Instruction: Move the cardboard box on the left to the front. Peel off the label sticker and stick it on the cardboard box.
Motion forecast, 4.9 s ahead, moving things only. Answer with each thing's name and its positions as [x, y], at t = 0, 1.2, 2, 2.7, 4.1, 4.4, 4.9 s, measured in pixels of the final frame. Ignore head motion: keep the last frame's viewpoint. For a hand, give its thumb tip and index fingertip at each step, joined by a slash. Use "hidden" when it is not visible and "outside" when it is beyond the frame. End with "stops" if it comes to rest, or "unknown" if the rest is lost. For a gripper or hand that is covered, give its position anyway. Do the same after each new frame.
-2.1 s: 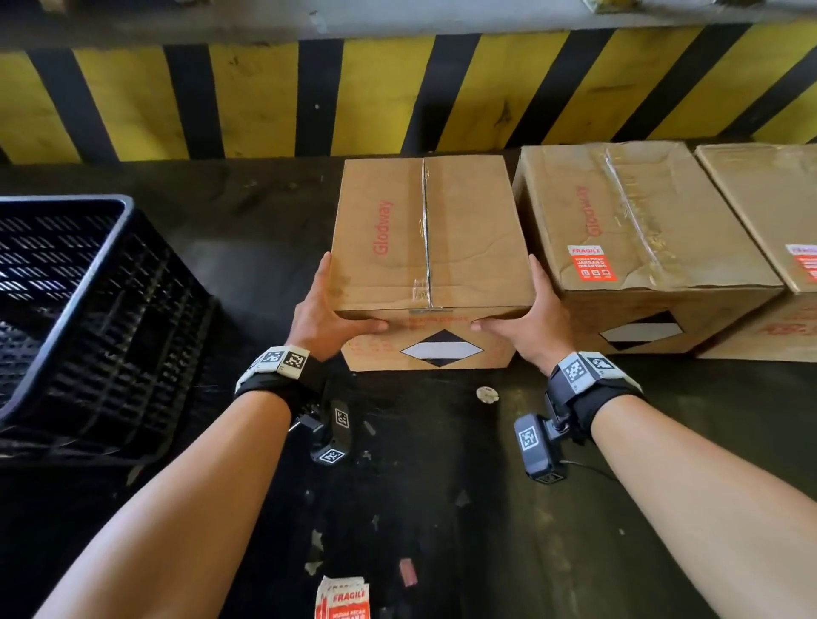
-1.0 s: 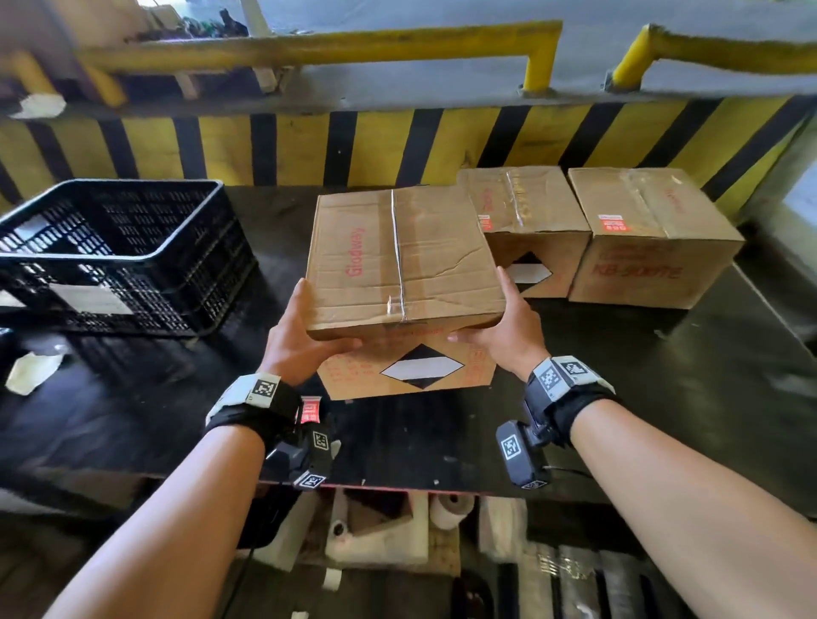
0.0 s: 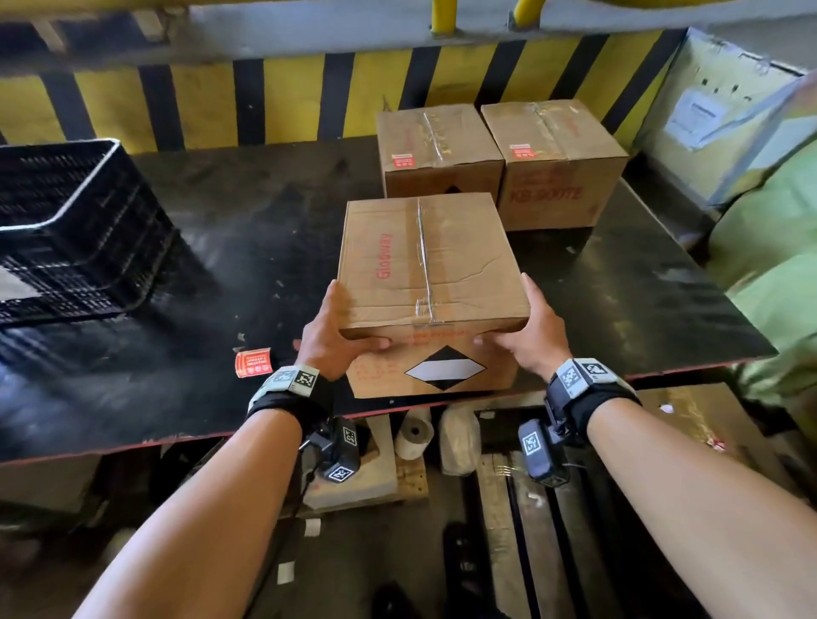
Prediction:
red fragile label sticker: [253, 362] [253, 362] [267, 360] [261, 342] [402, 256] [401, 252] [402, 241]
left hand: [385, 341]/[337, 278] [384, 353]/[346, 292] [264, 364]/[273, 355] [266, 339]/[261, 327] [388, 259]/[385, 249] [381, 249]/[382, 242] [389, 245]/[386, 237]
right hand: [477, 339]/[524, 276] [424, 331]/[437, 271] [346, 315]/[358, 277] [345, 316]/[358, 278] [412, 264]/[422, 259] [416, 259]/[422, 253] [404, 251]/[414, 245]

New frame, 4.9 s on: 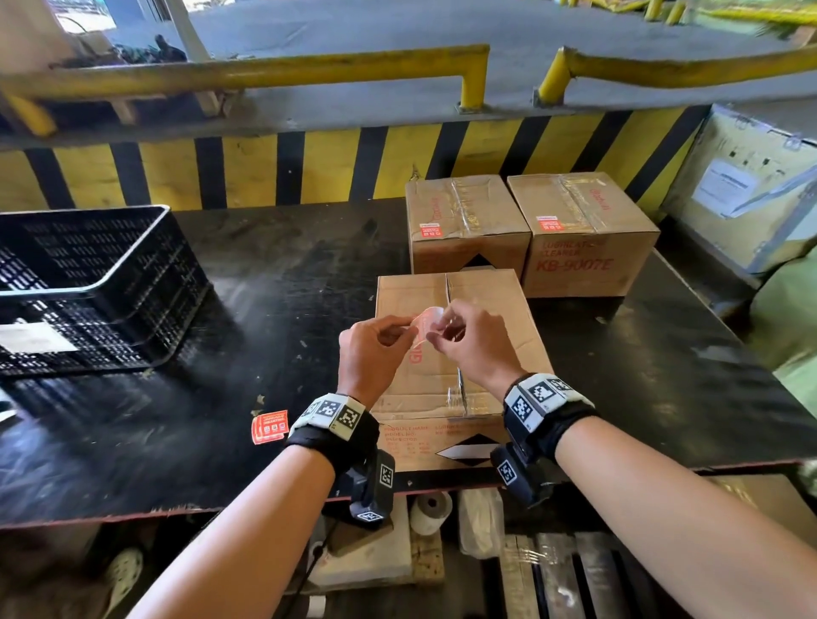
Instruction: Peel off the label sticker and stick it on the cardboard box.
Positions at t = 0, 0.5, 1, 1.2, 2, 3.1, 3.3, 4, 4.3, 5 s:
red fragile label sticker: [428, 322] [428, 316] [429, 312] [423, 311] [417, 313] [414, 310] [414, 311] [421, 312] stops
right hand: [429, 333]/[440, 329] [425, 329]/[427, 317] [423, 325]/[424, 320] [423, 325]/[420, 320] [420, 325]/[417, 319] [420, 321]/[422, 322] stops

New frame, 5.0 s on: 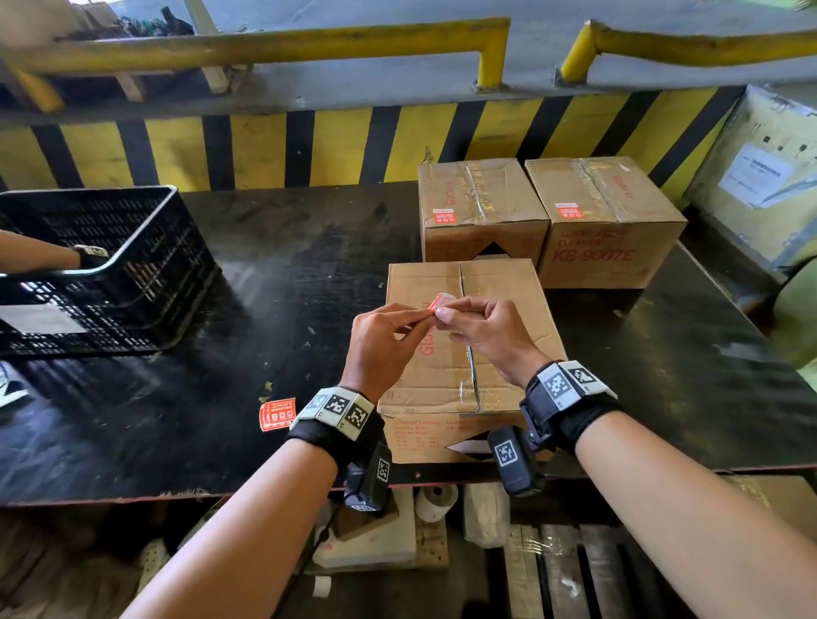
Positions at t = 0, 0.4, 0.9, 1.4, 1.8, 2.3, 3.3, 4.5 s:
red fragile label sticker: [439, 304] [446, 305] [447, 305] [447, 305] [448, 309] [447, 307] [445, 308] [448, 322]
left hand: [433, 321]/[431, 310] [435, 325]/[434, 313] [432, 324]/[433, 312] [435, 324]/[436, 312] [438, 328]/[437, 318] [438, 324]/[437, 312] [439, 328]/[440, 315] [436, 328]/[435, 332]
right hand: [440, 312]/[438, 311] [441, 317]/[441, 314] [446, 316]/[443, 313] [445, 315]/[443, 312] [445, 318]/[444, 316] [446, 317]/[444, 315] [446, 318]/[445, 318] [465, 321]/[460, 325]

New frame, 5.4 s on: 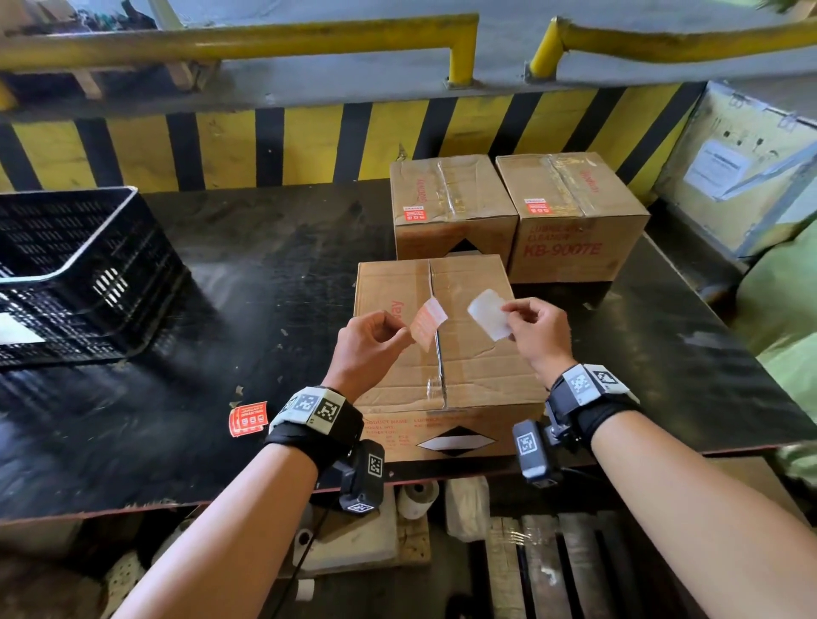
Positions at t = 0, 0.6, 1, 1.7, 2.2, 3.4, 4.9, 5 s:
red fragile label sticker: [428, 322] [480, 323] [481, 327] [434, 315] [419, 288] [375, 380] stops
white sticker backing paper: [490, 314] [554, 396] [559, 404] stops
left hand: [413, 331]/[408, 335] [450, 336]/[447, 335] [452, 340]/[449, 340] [421, 326]/[416, 332] [402, 334]/[389, 334] [366, 388]/[360, 391] stops
right hand: [509, 314]/[501, 311] [563, 396]/[555, 386] [568, 367]/[563, 364] [435, 288]/[445, 310] [427, 275]/[427, 286] [386, 370]/[390, 362] stops

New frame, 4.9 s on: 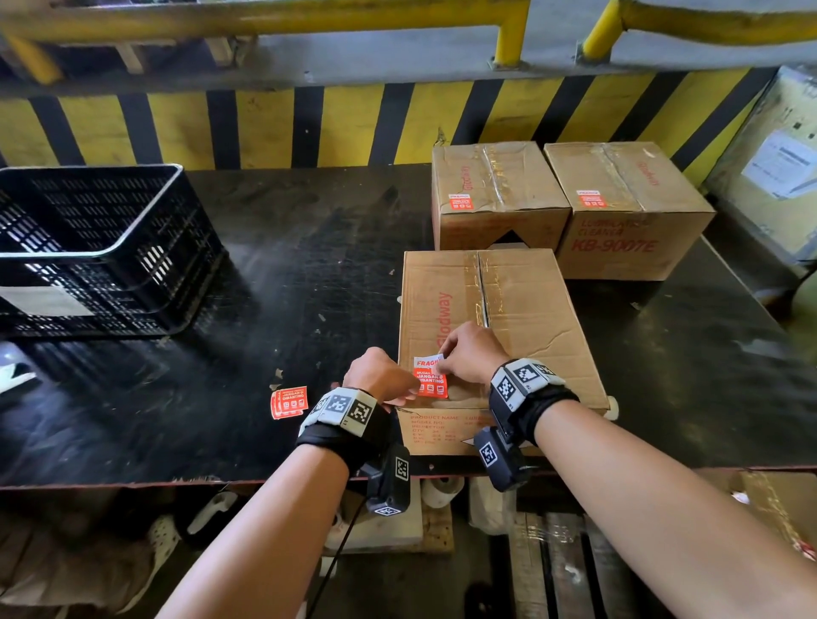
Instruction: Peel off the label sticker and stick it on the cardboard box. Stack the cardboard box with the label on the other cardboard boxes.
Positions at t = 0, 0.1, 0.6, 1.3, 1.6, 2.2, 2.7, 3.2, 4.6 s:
left hand: [416, 387]/[408, 385] [418, 384]/[408, 383] [423, 384]/[400, 370] [419, 389]/[420, 353] [420, 390]/[419, 352] [431, 431]/[409, 350] [423, 427]/[400, 350] [421, 426]/[402, 348] [445, 425]/[403, 336]
right hand: [433, 370]/[442, 359] [433, 370]/[442, 359] [432, 367]/[440, 360] [433, 368]/[441, 357] [431, 366]/[442, 352] [445, 363]/[448, 340] [425, 431]/[420, 367] [421, 391]/[419, 347] [545, 429]/[572, 341]

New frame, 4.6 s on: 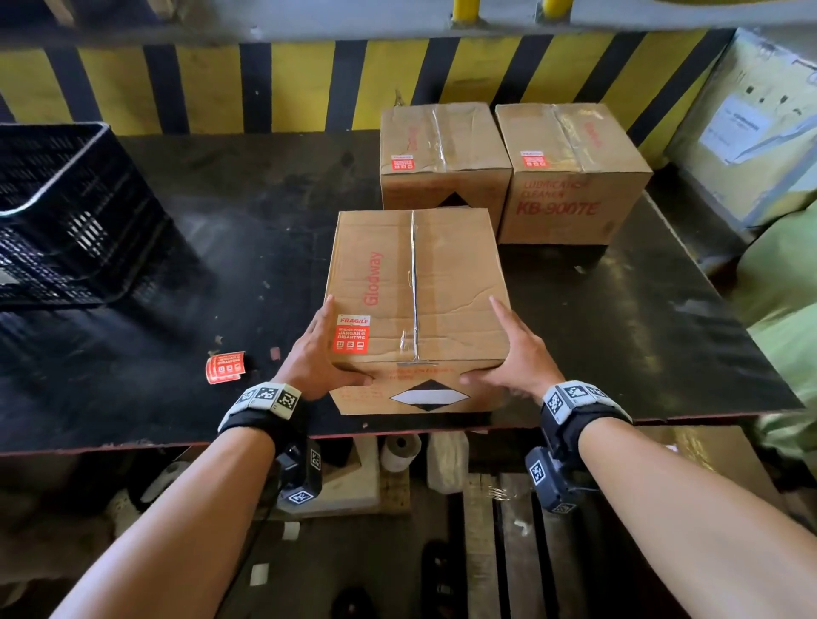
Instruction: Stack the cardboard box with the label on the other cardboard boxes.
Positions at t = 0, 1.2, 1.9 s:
Glodway cardboard box: [417, 310] [521, 121] [513, 70]
left hand: [366, 381]/[326, 294] [473, 132]/[446, 44] [480, 77]/[455, 26]
right hand: [462, 382]/[494, 297] [587, 149]/[629, 62] [559, 92]/[582, 34]

